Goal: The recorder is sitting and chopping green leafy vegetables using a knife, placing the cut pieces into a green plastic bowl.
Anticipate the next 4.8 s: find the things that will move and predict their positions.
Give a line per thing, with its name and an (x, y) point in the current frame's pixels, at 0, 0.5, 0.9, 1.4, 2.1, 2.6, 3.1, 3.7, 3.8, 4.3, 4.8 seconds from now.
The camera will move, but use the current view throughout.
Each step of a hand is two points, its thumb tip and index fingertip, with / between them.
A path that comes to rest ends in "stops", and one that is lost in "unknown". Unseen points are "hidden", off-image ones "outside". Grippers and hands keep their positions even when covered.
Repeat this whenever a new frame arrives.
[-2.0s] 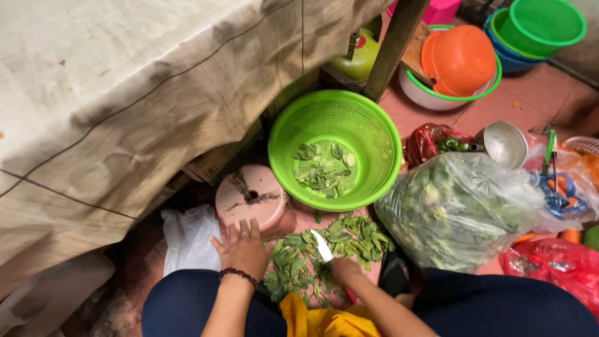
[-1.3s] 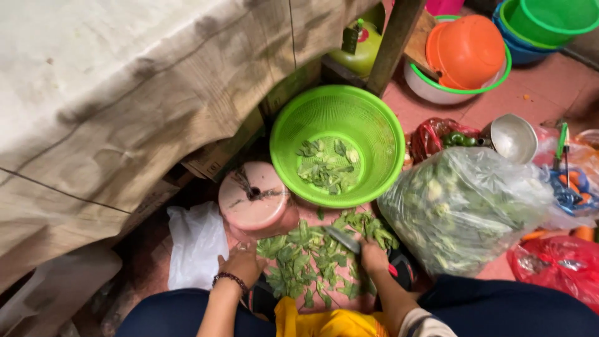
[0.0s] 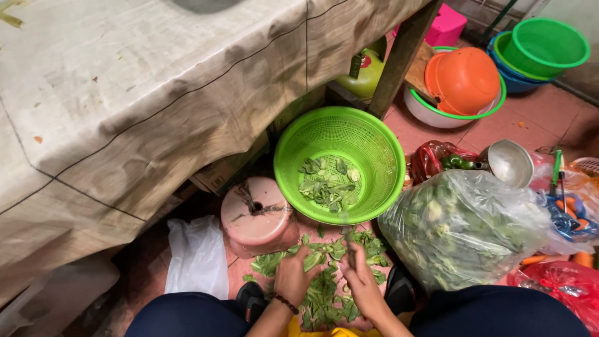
red-handled kitchen knife: (351, 253) (332, 258) (327, 266) (330, 256) (349, 263) (353, 259) (358, 257) (365, 251) (366, 249) (353, 258) (365, 255)
pile of loose green leaves: (323, 276) (325, 275) (323, 270) (321, 271) (324, 275) (324, 278) (324, 277) (316, 275) (310, 271) (324, 274) (328, 275)
left hand: (322, 268)/(309, 254) (327, 268)/(316, 255) (324, 273)/(319, 264) (331, 276)/(323, 263) (322, 260)/(324, 249) (323, 266)/(323, 252) (321, 263)/(321, 250) (308, 280)/(309, 278) (311, 284)/(313, 282) (332, 255)/(336, 252) (344, 256)/(332, 248)
right hand: (346, 266)/(349, 248) (340, 260)/(329, 240) (330, 266)/(330, 258) (338, 254)/(337, 264) (329, 261)/(332, 260) (336, 256)/(338, 260) (347, 253)/(349, 259) (352, 244)/(348, 242) (354, 244)/(350, 242) (335, 267)/(336, 251) (350, 253)/(346, 245)

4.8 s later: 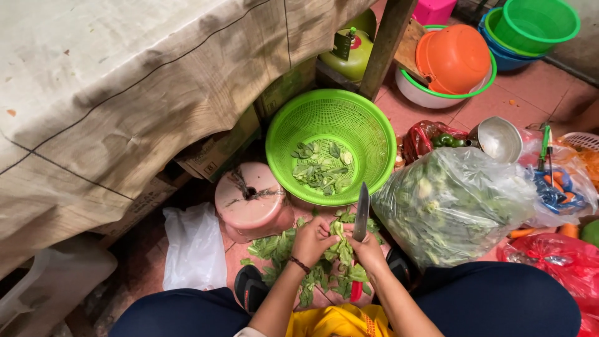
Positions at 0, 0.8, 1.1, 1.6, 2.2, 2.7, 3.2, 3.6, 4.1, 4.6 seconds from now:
red-handled kitchen knife: (359, 238) (357, 235) (355, 234) (378, 223) (364, 247) (354, 240) (350, 237) (345, 236) (401, 259) (352, 248)
left hand: (338, 239)/(327, 232) (327, 231)/(329, 227) (327, 233)/(325, 230) (308, 244)/(306, 240) (307, 245)/(300, 245) (330, 243)/(327, 241) (326, 241)/(326, 251) (328, 234)/(324, 231) (303, 264)/(299, 247) (317, 264)/(326, 236)
right hand: (345, 236)/(341, 228) (343, 233)/(340, 229) (342, 233)/(343, 235) (369, 227)/(371, 223) (364, 255)/(367, 253) (346, 244)/(339, 242) (337, 241)/(333, 235) (333, 235)/(331, 239) (375, 245)/(373, 238) (344, 246)/(337, 248)

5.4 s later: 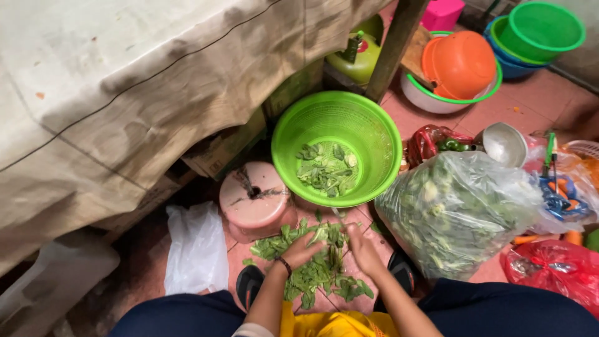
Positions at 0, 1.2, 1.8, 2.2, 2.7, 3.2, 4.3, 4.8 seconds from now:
red-handled kitchen knife: (349, 234) (345, 246) (354, 242) (387, 209) (371, 230) (358, 248) (344, 250) (349, 254)
left hand: (322, 242)/(316, 230) (322, 244)/(321, 238) (320, 243)/(328, 244) (286, 254)/(276, 253) (291, 262)/(278, 248) (295, 253)/(298, 254) (322, 250)/(318, 241) (300, 227)/(302, 232)
right hand: (351, 228)/(342, 231) (330, 238)/(333, 239) (338, 239)/(334, 234) (372, 204)/(371, 204) (334, 249)/(333, 235) (350, 247)/(349, 243) (336, 234)/(332, 241) (331, 248)/(334, 249)

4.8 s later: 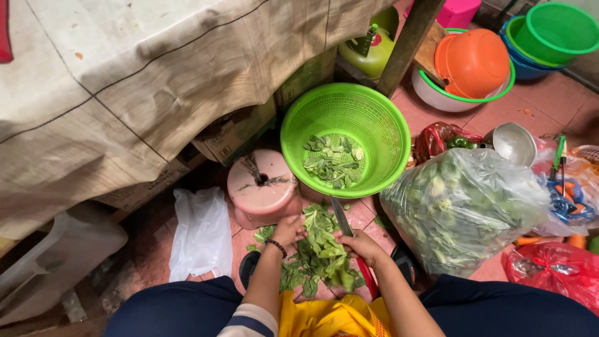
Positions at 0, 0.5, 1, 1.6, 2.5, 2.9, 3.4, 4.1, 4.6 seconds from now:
red-handled kitchen knife: (353, 245) (363, 236) (361, 229) (418, 215) (508, 193) (473, 218) (473, 230) (462, 228) (438, 225)
clear plastic bag of greens: (461, 208) (461, 208) (461, 208) (461, 208) (447, 217) (439, 222) (438, 225) (448, 222) (448, 223)
left hand: (305, 217)/(306, 222) (315, 227)/(312, 212) (327, 224)/(328, 227) (301, 251)/(299, 243) (392, 213)/(392, 211) (430, 218)/(426, 211) (435, 236)/(430, 223) (429, 228)/(431, 224) (438, 243)/(425, 221)
right hand: (336, 239)/(338, 240) (353, 225)/(356, 228) (350, 218)/(353, 224) (347, 261)/(344, 263) (489, 193)/(497, 190) (447, 220)/(439, 214) (454, 231)/(455, 230) (443, 230)/(449, 222) (426, 226)/(429, 224)

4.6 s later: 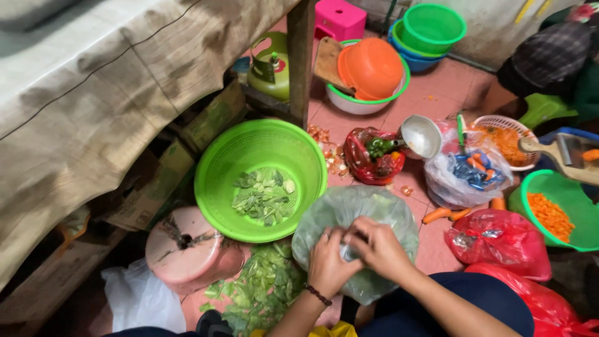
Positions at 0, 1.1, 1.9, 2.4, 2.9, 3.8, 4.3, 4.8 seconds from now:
red-handled kitchen knife: (360, 238) (410, 220) (407, 190) (367, 222) (382, 183) (429, 145) (400, 153) (429, 116)
round pale pink plastic stool: (190, 248) (190, 248) (190, 248) (190, 248) (190, 248) (190, 248) (179, 263) (120, 336)
clear plastic bag of greens: (356, 242) (347, 251) (365, 241) (356, 251) (360, 246) (379, 233) (381, 228) (376, 225)
left hand: (365, 256)/(347, 238) (340, 245)/(334, 239) (348, 248)/(346, 248) (368, 297)/(352, 278) (375, 321)/(368, 297) (293, 289)/(291, 280) (206, 280)/(202, 244) (175, 297)/(151, 285)
right hand: (350, 243)/(353, 240) (376, 249)/(377, 224) (367, 202)/(380, 178) (351, 225)/(344, 199) (366, 202)/(381, 176) (426, 158)/(428, 147) (399, 162)/(398, 154) (427, 136)/(426, 134)

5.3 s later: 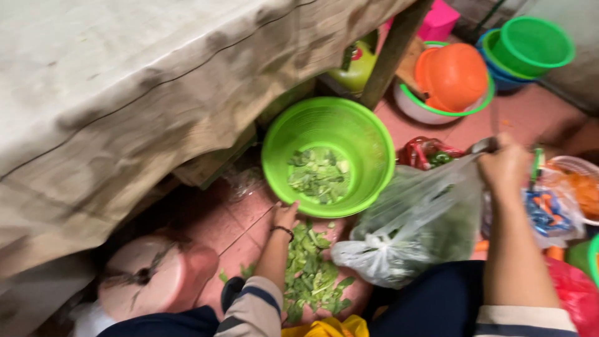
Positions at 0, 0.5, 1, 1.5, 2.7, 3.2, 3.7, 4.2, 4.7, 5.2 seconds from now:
red-handled kitchen knife: (494, 145) (466, 166) (482, 185) (424, 209) (276, 268) (281, 273) (284, 268) (302, 264) (322, 232) (333, 227)
large green plastic colander bowl: (328, 157) (308, 169) stops
clear plastic bag of greens: (416, 225) (407, 222) (412, 225) (419, 226) (392, 220) stops
head of leafy green vegetable: hidden hidden (388, 228) (339, 245) (269, 269) (276, 271) (282, 279) (304, 306) (297, 238) (309, 235)
left hand: (297, 202)/(281, 200) (313, 215)/(316, 204) (381, 251)/(394, 227) (340, 262)/(336, 229) (274, 277)/(273, 265) (280, 278)/(278, 271) (285, 279)/(278, 268) (303, 297)/(303, 282) (306, 245)/(292, 221) (292, 218)/(306, 207)
right hand: (484, 148)/(491, 148) (460, 175)/(464, 163) (457, 202)/(468, 191) (404, 214)/(407, 206) (279, 272)/(274, 250) (280, 274)/(282, 257) (282, 266)/(286, 256) (300, 260)/(307, 248) (297, 230)/(303, 219) (309, 238)/(299, 210)

